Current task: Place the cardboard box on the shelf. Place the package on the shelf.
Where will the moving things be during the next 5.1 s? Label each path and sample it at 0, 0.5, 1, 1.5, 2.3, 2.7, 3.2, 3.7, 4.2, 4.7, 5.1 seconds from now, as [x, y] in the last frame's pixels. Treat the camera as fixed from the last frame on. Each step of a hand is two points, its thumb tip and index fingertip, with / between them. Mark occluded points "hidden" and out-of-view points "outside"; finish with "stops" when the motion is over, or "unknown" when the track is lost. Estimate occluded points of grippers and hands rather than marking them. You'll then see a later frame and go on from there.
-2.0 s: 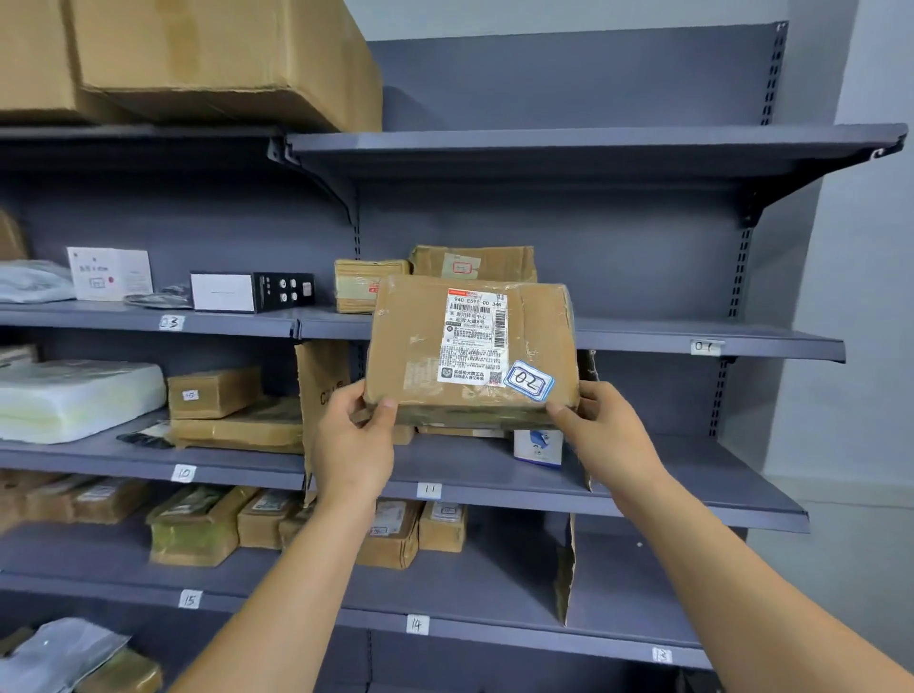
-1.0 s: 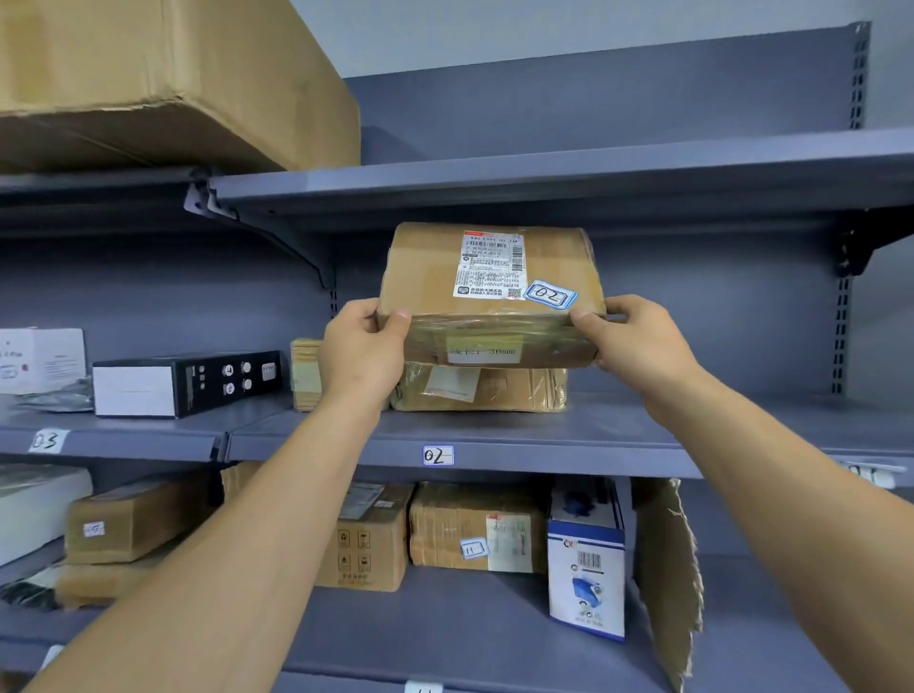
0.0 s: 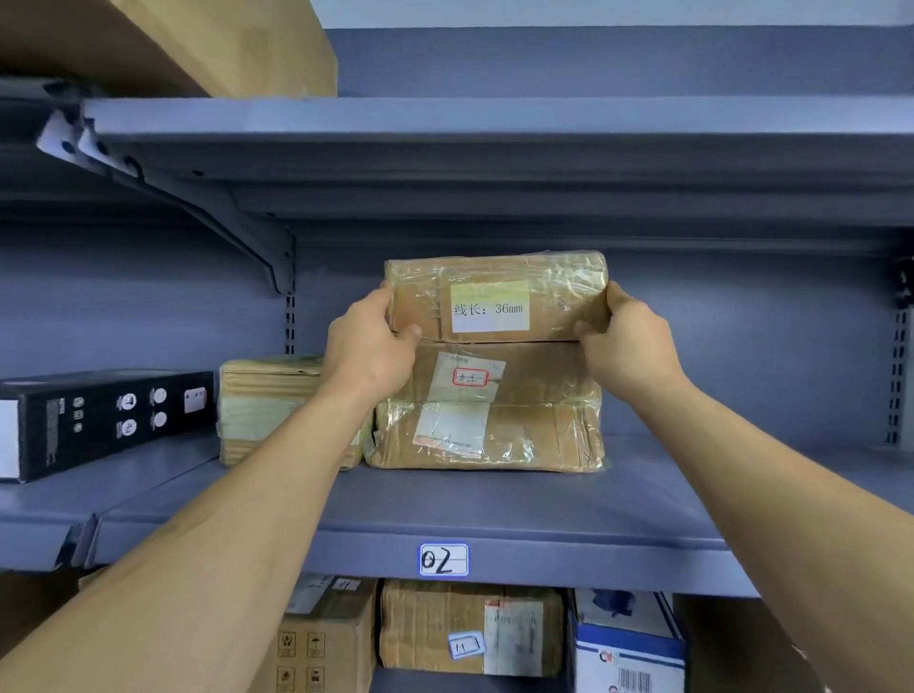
left hand: [415, 321]/[387, 280] [415, 333]/[378, 280] [434, 419]/[419, 402] [436, 584]/[417, 538] outside unknown
right hand: [585, 322]/[591, 310] [579, 334]/[612, 283] [590, 429]/[599, 414] [637, 548]/[631, 509] outside unknown

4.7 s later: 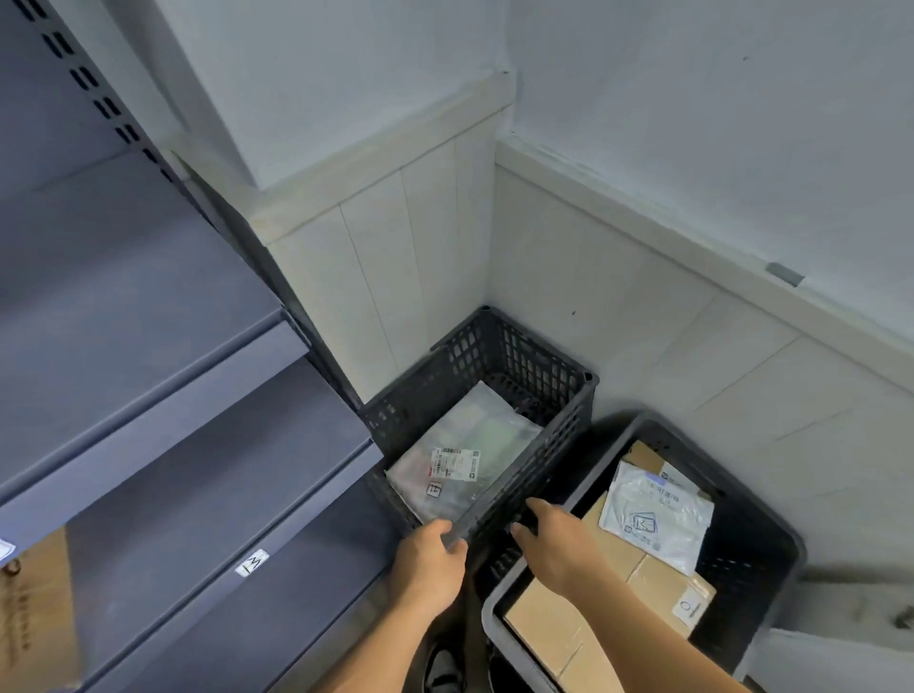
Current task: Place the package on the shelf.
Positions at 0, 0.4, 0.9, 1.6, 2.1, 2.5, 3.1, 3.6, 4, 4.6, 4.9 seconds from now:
large white bubble mailer: [464, 454] [464, 454] [467, 447] [467, 463] [467, 436] [475, 391] [527, 346] [607, 372] [793, 362] outside hidden
left hand: [460, 533]/[451, 518] [463, 486]/[452, 483] [447, 483]/[435, 491] [450, 508]/[444, 518] [436, 481]/[430, 481] [438, 444]/[429, 444] [457, 412]/[442, 403] [459, 459]/[440, 442] [529, 528]/[494, 522] outside outside
right hand: [515, 520]/[531, 493] [508, 434]/[515, 423] [499, 421]/[507, 419] [495, 436]/[512, 422] [505, 403]/[511, 401] [529, 351]/[531, 355] [622, 312]/[621, 311] [794, 346]/[791, 355] outside outside outside

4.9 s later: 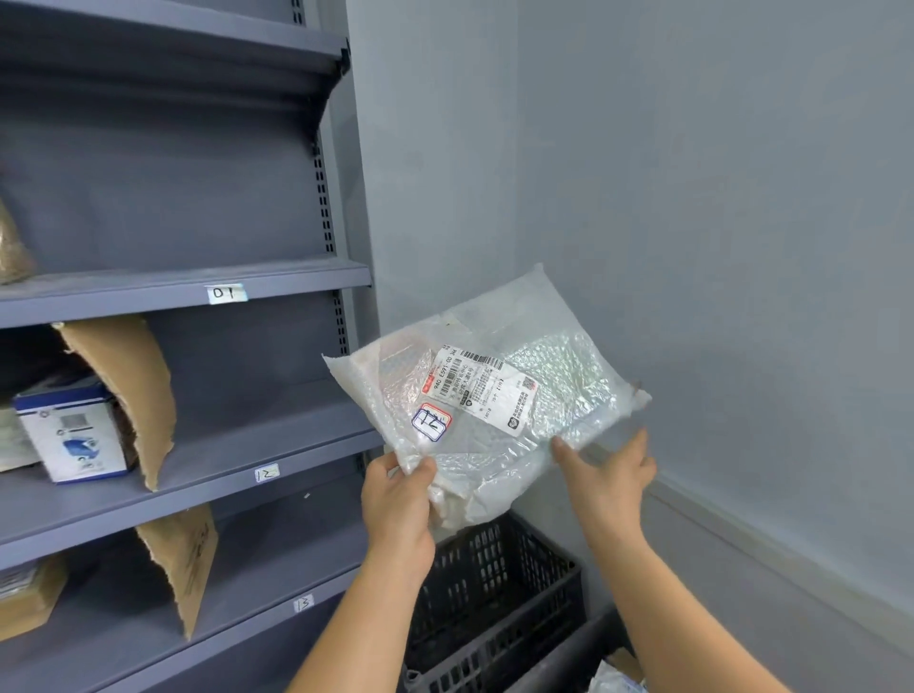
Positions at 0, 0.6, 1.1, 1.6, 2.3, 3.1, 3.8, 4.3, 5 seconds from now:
large white bubble mailer: [486, 397] [453, 370] [431, 401] [361, 412] [302, 422] [281, 421] [279, 416] [280, 413] [286, 408]
left hand: [434, 464]/[417, 454] [373, 455]/[360, 435] [365, 467]/[335, 443] [269, 478]/[249, 422] [197, 437]/[194, 402] [268, 431]/[256, 413] [245, 430]/[243, 405] [241, 442]/[228, 410] [248, 478]/[242, 459]
right hand: [553, 440]/[639, 427] [492, 414]/[507, 389] [448, 439]/[472, 424] [386, 417]/[413, 409] [361, 415]/[374, 413] [331, 402]/[331, 389] [327, 401]/[322, 384] [326, 419]/[328, 381] [340, 460]/[355, 440]

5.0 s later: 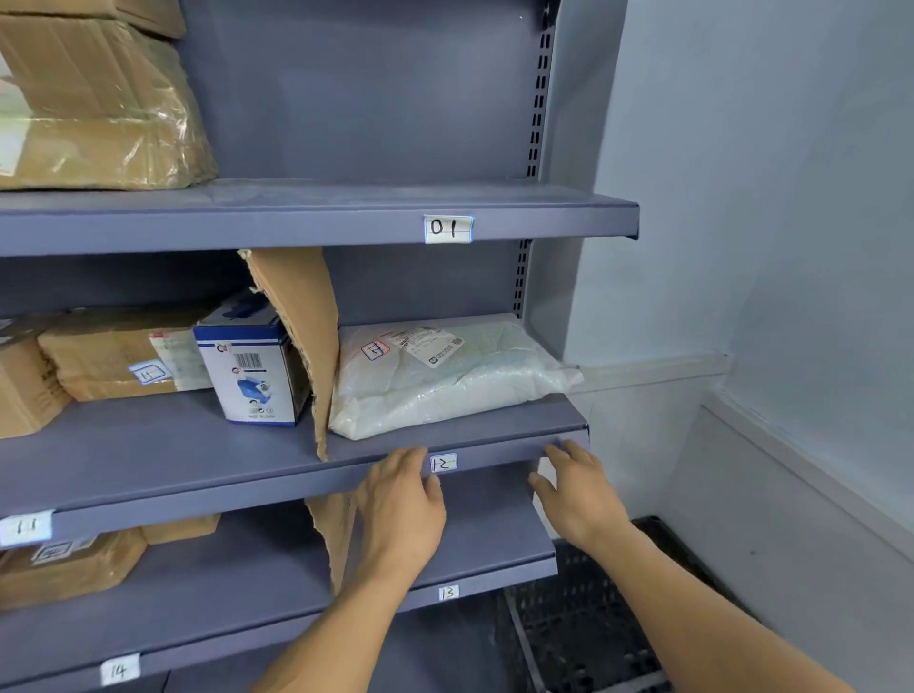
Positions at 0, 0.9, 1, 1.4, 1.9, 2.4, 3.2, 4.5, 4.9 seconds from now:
small white plastic envelope: hidden outside outside outside outside outside outside [601, 603] [494, 592]
left hand: [428, 472]/[418, 442] outside outside outside outside outside outside [549, 631]/[545, 593] [447, 626]/[441, 594]
right hand: [535, 469]/[549, 440] outside outside outside outside outside outside [675, 647]/[683, 603] [565, 623]/[572, 582]

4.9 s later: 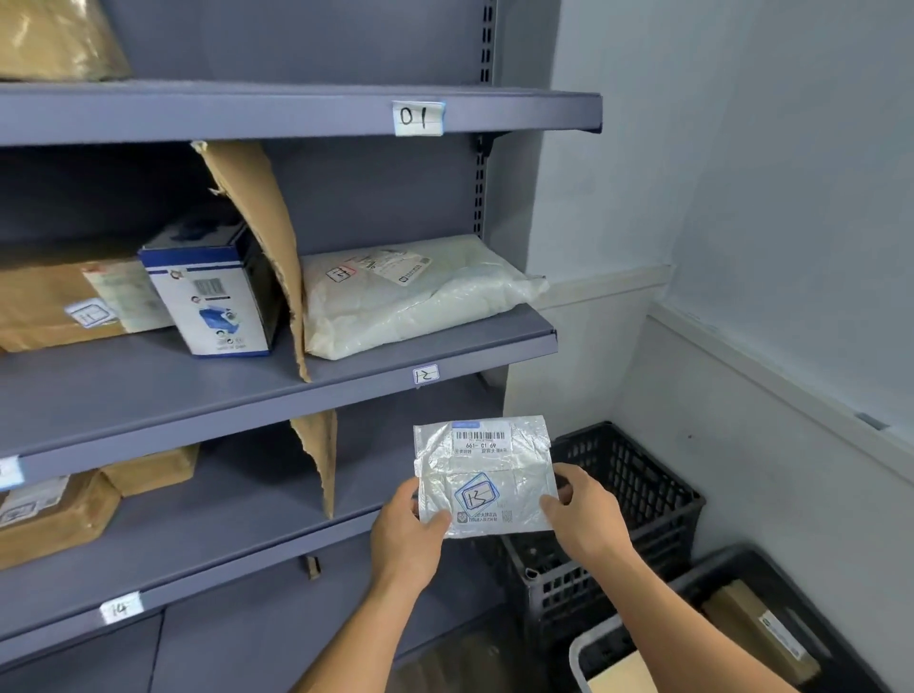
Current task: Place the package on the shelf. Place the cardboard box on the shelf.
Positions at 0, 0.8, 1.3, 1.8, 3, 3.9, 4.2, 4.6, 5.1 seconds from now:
small white plastic envelope: [484, 476] [432, 457] [404, 444] [390, 417] stops
left hand: [445, 510]/[437, 485] [406, 488]/[399, 465] [379, 471]/[373, 466] [375, 439]/[364, 441] [472, 460]/[459, 448] [721, 638]/[699, 612] [770, 666]/[742, 638] [786, 677]/[758, 652] [746, 632]/[728, 617]
right hand: [547, 493]/[550, 462] [480, 454]/[473, 433] [447, 449]/[445, 450] [424, 424]/[420, 423] [519, 459]/[526, 455] [799, 690]/[813, 684] outside outside outside

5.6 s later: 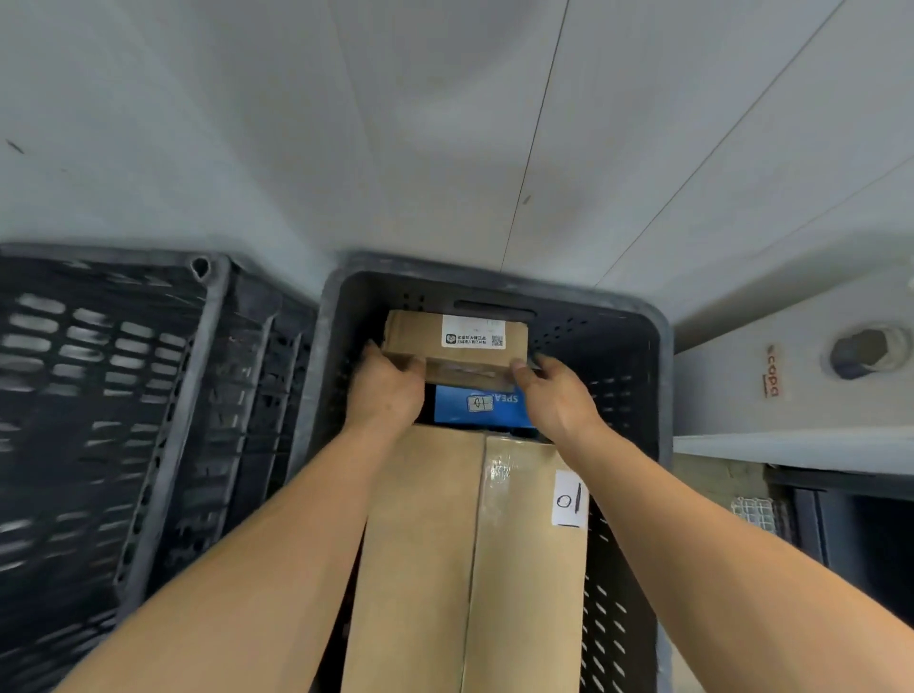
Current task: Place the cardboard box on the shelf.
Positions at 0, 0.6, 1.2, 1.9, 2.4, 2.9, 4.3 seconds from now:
small flat cardboard box: [456, 347] [475, 367] [352, 409] hidden hidden hidden outside
left hand: [418, 353]/[375, 337] [416, 389]/[396, 371] unknown
right hand: [518, 357]/[536, 352] [561, 374]/[539, 361] unknown

